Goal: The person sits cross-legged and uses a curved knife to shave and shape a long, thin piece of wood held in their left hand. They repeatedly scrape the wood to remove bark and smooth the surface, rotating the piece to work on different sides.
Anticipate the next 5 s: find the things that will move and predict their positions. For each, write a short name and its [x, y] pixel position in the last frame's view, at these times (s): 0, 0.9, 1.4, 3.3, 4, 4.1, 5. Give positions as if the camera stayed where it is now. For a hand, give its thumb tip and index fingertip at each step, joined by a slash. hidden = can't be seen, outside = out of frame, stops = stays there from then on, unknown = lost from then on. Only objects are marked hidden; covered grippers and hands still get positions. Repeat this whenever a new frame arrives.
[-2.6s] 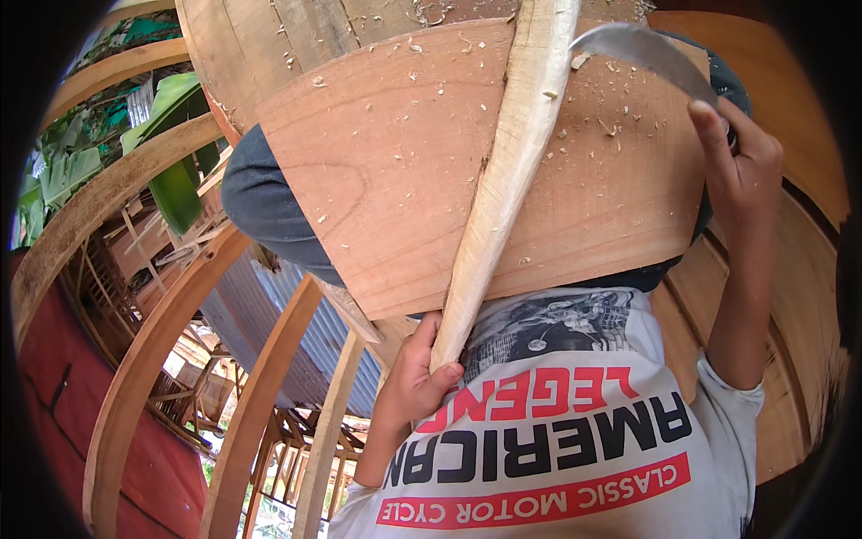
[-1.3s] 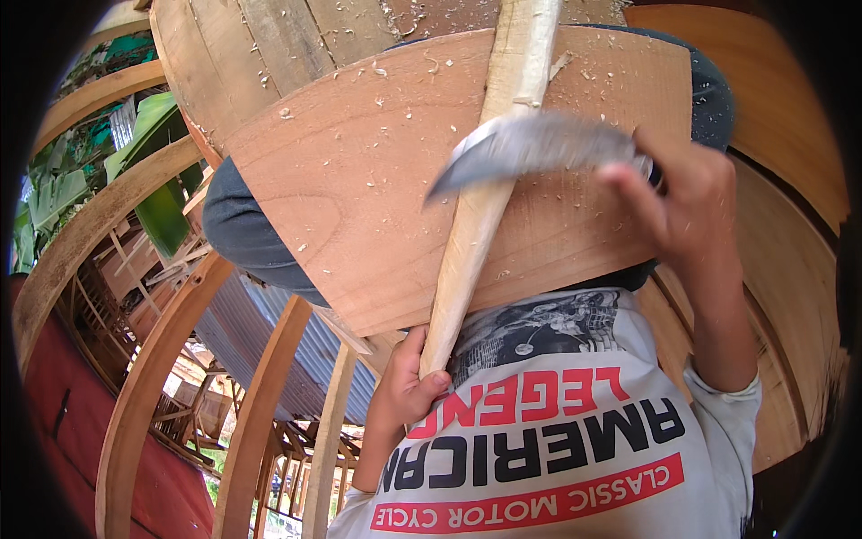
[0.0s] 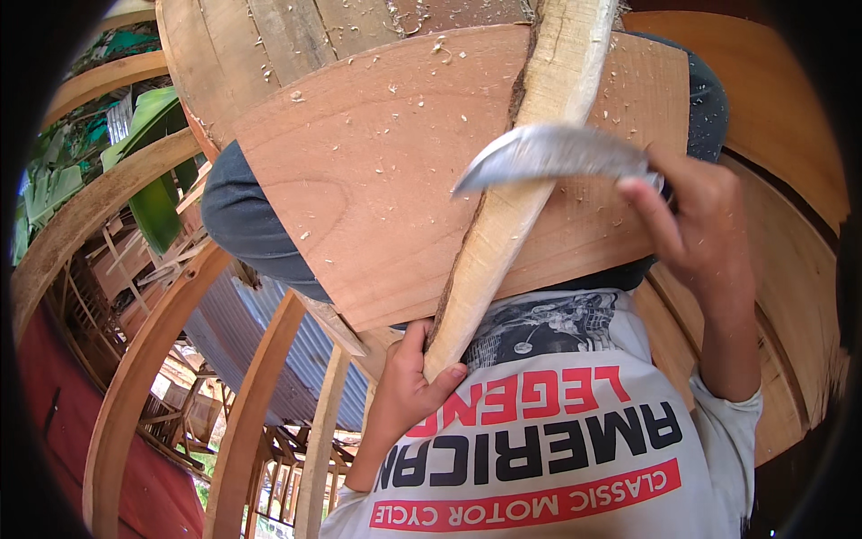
long pale wooden stick: [519, 191] [510, 160] [498, 151] [433, 174] [549, 59] [594, 37] [667, 113]
curved knife with dark handle: [586, 152] [579, 94] [656, 30] [679, 52] [606, 164] [590, 174] [782, 81]
left hand: [469, 365]/[444, 330] [463, 358]/[441, 323] [457, 354]/[439, 320] [405, 336]/[442, 328] [552, 331]/[521, 303] [591, 298]/[560, 271] [602, 341]/[586, 311]
right hand: [615, 174]/[639, 165] [631, 98]/[657, 123] [677, 75]/[687, 93] [670, 74]/[666, 101] [612, 193]/[632, 199] [611, 190]/[632, 193] [766, 72]/[774, 116]

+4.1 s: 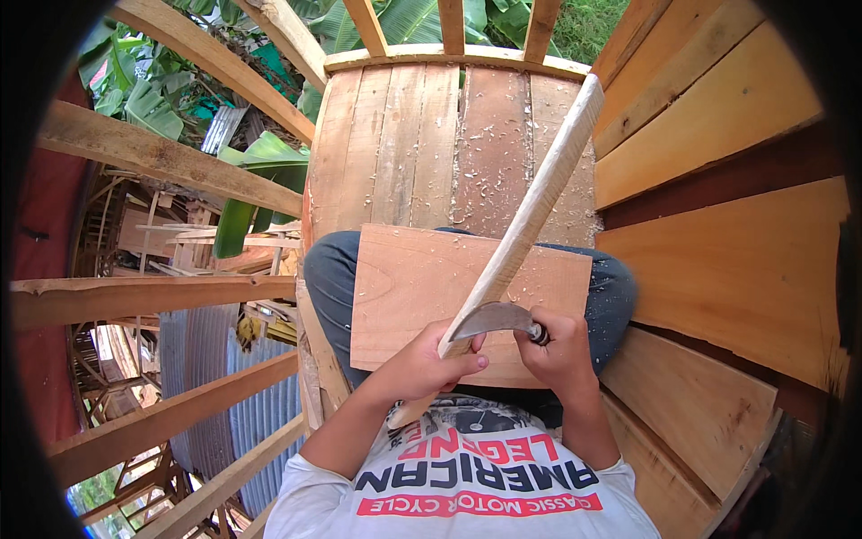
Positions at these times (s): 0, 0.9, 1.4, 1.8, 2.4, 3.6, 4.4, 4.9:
long pale wooden stick: [515, 247] [545, 282] [552, 250] [542, 266] [545, 256] [353, 201] [445, 254] [437, 227]
curved knife with dark handle: [509, 317] [654, 253] [564, 284] [638, 257] [560, 284] [590, 292] [631, 250] [634, 247]
left hand: [487, 364]/[476, 352] [493, 397]/[486, 376] [509, 379]/[501, 355] [495, 406]/[488, 385] [502, 390]/[496, 365] [461, 267]/[456, 234] [516, 402]/[533, 347] [460, 463]/[468, 469]
right hand: [519, 326]/[533, 332] [640, 251]/[645, 280] [581, 262]/[590, 287] [618, 257]/[629, 281] [575, 268]/[583, 288] [584, 311]/[547, 334] [599, 272]/[598, 277] [611, 272]/[603, 274]

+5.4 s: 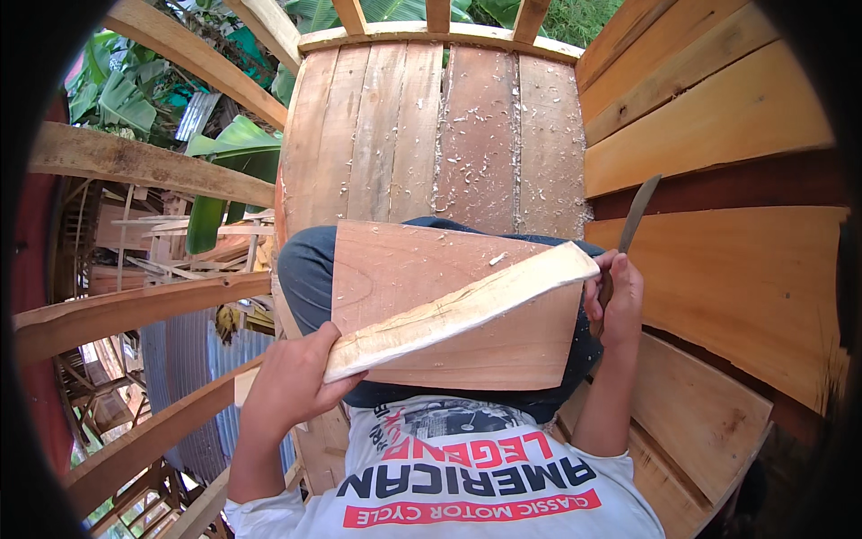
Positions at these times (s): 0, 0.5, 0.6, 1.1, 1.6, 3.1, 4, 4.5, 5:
long pale wooden stick: [438, 319] [448, 306] stops
curved knife with dark handle: [628, 232] [468, 337] [474, 332] [448, 349] [468, 308] [474, 330] [479, 315] [481, 302] [482, 302]
left hand: [361, 377]/[337, 348] [403, 411]/[390, 404] [405, 412]/[394, 406] [402, 412]/[395, 410] [403, 409]/[399, 408] [407, 412]/[393, 416] stops
right hand: [612, 255]/[590, 274] [482, 359]/[500, 354] [486, 352]/[507, 349] [466, 354]/[498, 349] [475, 336]/[504, 340] [489, 372]/[492, 351] [489, 370]/[494, 346] [490, 353]/[497, 332] [497, 345]/[505, 322]

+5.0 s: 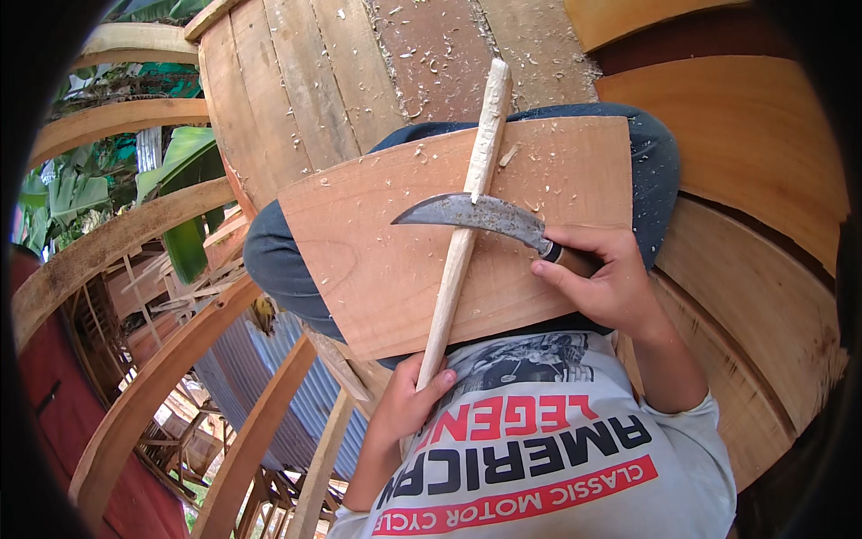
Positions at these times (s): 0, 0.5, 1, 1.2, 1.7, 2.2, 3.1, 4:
curved knife with dark handle: [504, 218] [501, 225] [501, 254] [523, 175] [508, 207] [544, 183] [512, 201] [484, 244]
right hand: [539, 270]/[541, 236] [550, 275]/[525, 264] [546, 298]/[532, 298] [546, 266]/[531, 272] [549, 272]/[539, 276] [558, 240]/[565, 223] [539, 257]/[550, 237] [520, 245]/[557, 238]

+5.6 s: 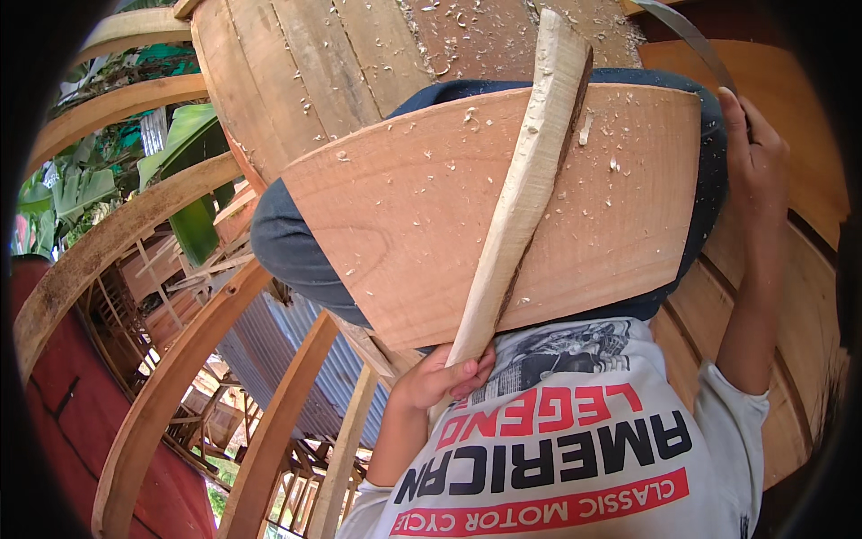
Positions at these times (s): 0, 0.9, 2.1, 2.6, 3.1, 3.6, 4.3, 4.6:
long pale wooden stick: [525, 195] [532, 181] [544, 196] [539, 188] [535, 188] [553, 205] [553, 196] [561, 199]
curved knife with dark handle: [707, 57] [554, 209] [588, 88] [598, 95] [616, 58] [590, 195] [601, 165] [629, 114]
left hand: [472, 360]/[480, 368] [484, 360]/[490, 365] [487, 361]/[493, 365] [490, 357]/[494, 361] [490, 358]/[488, 362] [493, 365]/[488, 365] [500, 362]/[492, 351] [503, 360]/[494, 341]
right hand: [696, 97]/[712, 125] [580, 231]/[641, 230] [596, 172]/[643, 172] [602, 167]/[647, 169] [631, 135]/[668, 153] [622, 207]/[655, 209] [598, 228]/[644, 228] [632, 179]/[677, 191]

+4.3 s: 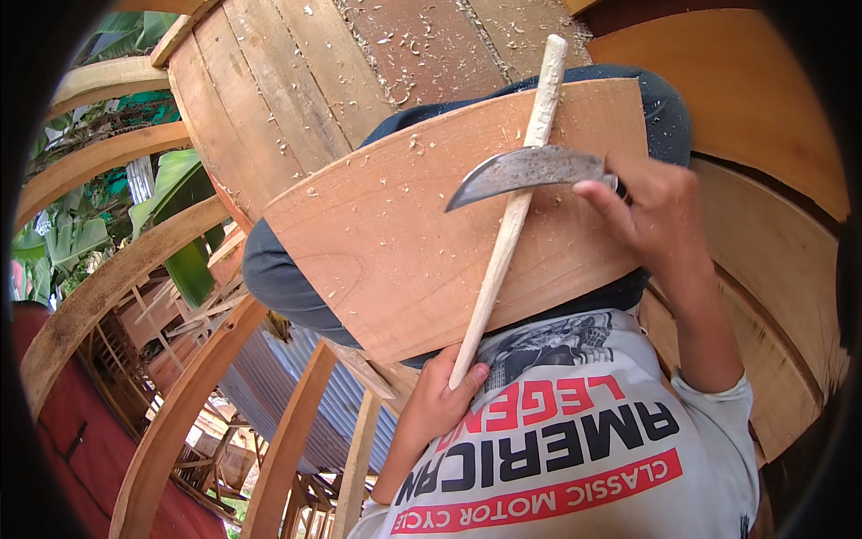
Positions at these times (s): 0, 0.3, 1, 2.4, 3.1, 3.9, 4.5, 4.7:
long pale wooden stick: [520, 202] [528, 204] [532, 208] [494, 207] [501, 201] [517, 194] stops
curved knife with dark handle: [552, 164] [572, 112] [576, 144] [529, 166] [540, 135] [553, 133] [571, 130] [573, 131]
right hand: [555, 223]/[604, 217] [581, 171]/[631, 176] [565, 217]/[617, 219] [532, 242]/[586, 226] [558, 158]/[609, 155] [591, 214]/[588, 169] [608, 222]/[601, 191] [618, 191]/[620, 158]

